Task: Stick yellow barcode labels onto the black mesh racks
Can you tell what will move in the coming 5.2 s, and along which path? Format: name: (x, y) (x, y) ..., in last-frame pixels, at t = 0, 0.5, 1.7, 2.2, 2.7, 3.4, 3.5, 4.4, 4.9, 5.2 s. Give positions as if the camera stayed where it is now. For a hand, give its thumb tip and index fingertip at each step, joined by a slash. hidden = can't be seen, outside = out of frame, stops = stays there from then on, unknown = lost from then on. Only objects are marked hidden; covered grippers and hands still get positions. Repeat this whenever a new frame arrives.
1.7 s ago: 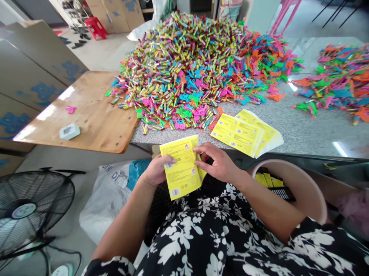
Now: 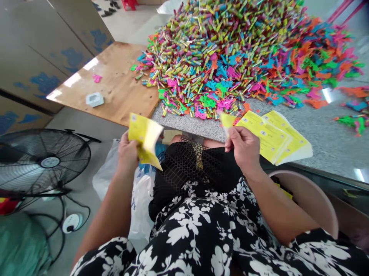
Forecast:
yellow label backing sheet: (145, 140) (112, 179) (142, 198) (141, 196) (142, 195) (143, 192) (144, 191) (145, 195) (151, 202) (157, 220)
yellow barcode label: (227, 120) (182, 160) (166, 166) (168, 167) (170, 170) (171, 168) (171, 168) (168, 170) (167, 169) (165, 166)
left hand: (140, 140)/(133, 129) (142, 151)/(143, 163) (158, 173)/(164, 170) (157, 170)/(161, 173) (158, 170)/(161, 174) (160, 168)/(160, 173) (160, 168)/(160, 173) (159, 169)/(163, 171) (159, 172)/(163, 174) (164, 184)/(165, 171)
right hand: (230, 129)/(227, 134) (188, 175)/(185, 174) (167, 180)/(170, 183) (167, 182)/(171, 184) (167, 184)/(172, 187) (169, 186)/(174, 186) (168, 187)/(174, 188) (172, 168)/(177, 174) (171, 168)/(177, 175) (167, 165)/(173, 170)

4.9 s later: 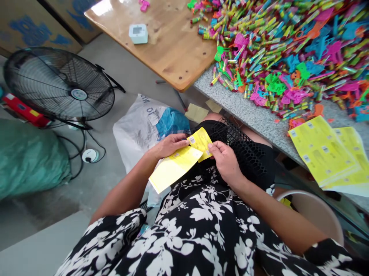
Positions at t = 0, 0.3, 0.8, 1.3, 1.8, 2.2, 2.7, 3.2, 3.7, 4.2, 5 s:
yellow label backing sheet: (175, 168) (180, 187) (186, 192) (185, 190) (180, 190) (174, 180) (158, 153) (172, 71) (182, 126) (183, 124) (185, 127)
yellow barcode label: (201, 143) (201, 140) (199, 136) (202, 134) (201, 129) (206, 135) (204, 133) (208, 134) (203, 135) (202, 134) (208, 132)
left hand: (192, 143)/(191, 146) (196, 157)/(194, 144) (198, 160)/(186, 167) (199, 158)/(185, 165) (200, 157)/(184, 163) (188, 145)/(179, 152) (156, 111)/(165, 125) (158, 61)/(160, 46) (183, 127)/(186, 129) (188, 127)/(187, 130) (190, 116)/(191, 122)
right hand: (208, 144)/(210, 153) (207, 139)/(208, 147) (200, 136)/(205, 145) (209, 134)/(208, 142) (207, 138)/(205, 138) (204, 139)/(204, 142) (202, 138)/(204, 142) (206, 137)/(207, 141) (204, 134)/(209, 142) (205, 137)/(205, 141) (207, 138)/(210, 141)

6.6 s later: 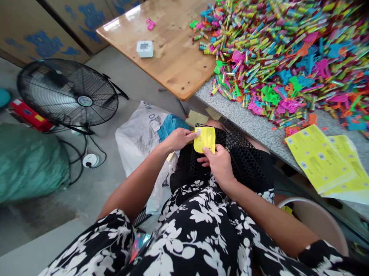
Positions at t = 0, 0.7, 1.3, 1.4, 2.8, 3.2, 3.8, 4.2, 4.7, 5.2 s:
yellow label backing sheet: (171, 156) (171, 157) (170, 157) (169, 158) (233, 157) (239, 143) (251, 127) (210, 120) (216, 133) (212, 127)
yellow barcode label: (205, 140) (201, 142) (199, 142) (199, 143) (300, 214) stops
yellow barcode label: hidden hidden hidden hidden (229, 136) (256, 126) (276, 121) (233, 128) (233, 131) (229, 133)
black mesh rack: (201, 159) (201, 159) (202, 158) (201, 158) (361, 249) stops
left hand: (201, 134)/(189, 143) (200, 135)/(189, 143) (198, 151)/(195, 143) (196, 154)/(196, 143) (240, 134)/(228, 110) (232, 104)/(229, 96) (230, 151)/(230, 156) (215, 135)/(211, 128) (218, 134)/(216, 131) (222, 133)/(217, 131)
right hand: (203, 148)/(206, 147) (212, 146)/(212, 151) (208, 147)/(211, 133) (207, 151)/(209, 137) (359, 211)/(355, 206) (266, 143)/(255, 139) (268, 134)/(255, 128) (240, 147)/(260, 134) (228, 149)/(226, 142) (226, 153)/(226, 145)

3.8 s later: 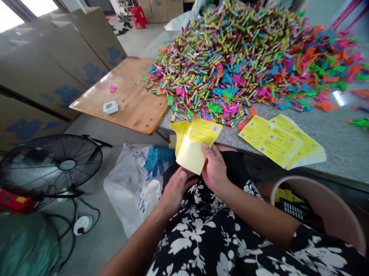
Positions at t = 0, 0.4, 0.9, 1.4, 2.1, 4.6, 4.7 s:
yellow label backing sheet: (194, 143) (170, 147) (177, 155) (171, 152) (166, 151) (173, 152) (172, 153)
yellow barcode label: (208, 133) (190, 146) (190, 148) (187, 151) (187, 150) (189, 161) (192, 162)
left hand: (183, 168)/(194, 169) (176, 157)/(176, 151) (177, 156)/(180, 152) (177, 155)/(179, 152) (182, 168)/(182, 163) (173, 173)/(170, 167) (168, 170)/(165, 162)
right hand: (205, 145)/(200, 141) (197, 159)/(206, 144) (191, 165)/(188, 159) (190, 168)/(189, 162) (194, 164)/(190, 167) (195, 162)/(194, 165) (198, 159)/(199, 163)

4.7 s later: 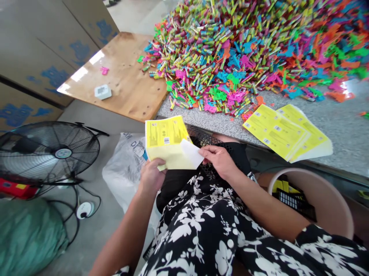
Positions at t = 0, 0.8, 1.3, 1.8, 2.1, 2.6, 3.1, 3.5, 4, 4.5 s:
yellow label backing sheet: (170, 143) (159, 183) (172, 193) (176, 193) (177, 193) (177, 193) (178, 193) stops
yellow barcode label: (192, 153) (204, 145) (198, 156) (202, 160) (203, 152) (202, 153) (202, 155) (201, 155) (201, 154) (202, 151)
left hand: (165, 162)/(163, 152) (177, 161)/(167, 169) (192, 157)/(187, 168) (197, 157)/(189, 166) (194, 157)/(191, 165) (190, 157)/(193, 162) (195, 157)/(191, 166) (196, 158)/(192, 165) stops
right hand: (198, 151)/(198, 154) (211, 157)/(212, 160) (197, 171)/(200, 173) (205, 150)/(206, 151) (205, 144)/(206, 146) (205, 146)/(205, 149) (205, 148)/(205, 150) (204, 148)/(206, 151) (205, 147)/(206, 149) (205, 143)/(208, 146)

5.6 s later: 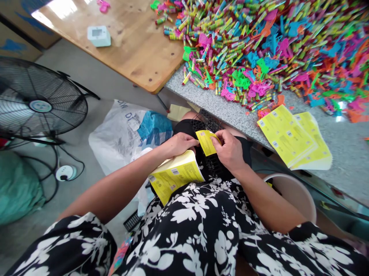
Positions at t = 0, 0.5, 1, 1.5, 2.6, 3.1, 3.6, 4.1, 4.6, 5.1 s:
yellow label backing sheet: (175, 176) (176, 177) (176, 177) (176, 176) (173, 176) (175, 175) (181, 147) (201, 141) (200, 142) (205, 152)
yellow barcode label: (208, 142) (207, 142) (208, 139) (206, 133) (207, 131) (248, 137) hidden hidden hidden hidden
black mesh rack: (210, 160) (210, 160) (210, 160) (210, 160) (211, 147) (246, 149) (281, 203) hidden hidden hidden
left hand: (200, 143)/(199, 151) (202, 144)/(196, 152) (200, 146)/(198, 151) (206, 144)/(196, 151) (202, 144)/(190, 151) (205, 142)/(203, 141) (176, 100)/(178, 112) (172, 105)/(181, 117) (195, 133)/(196, 131) (195, 142)/(198, 138)
right hand: (212, 137)/(214, 139) (212, 137)/(213, 139) (215, 134)/(214, 131) (214, 134)/(213, 129) (214, 136)/(216, 144) (254, 159)/(245, 150) (293, 178)/(293, 182) (211, 127)/(209, 119) (195, 132)/(198, 123) (196, 135)/(195, 126)

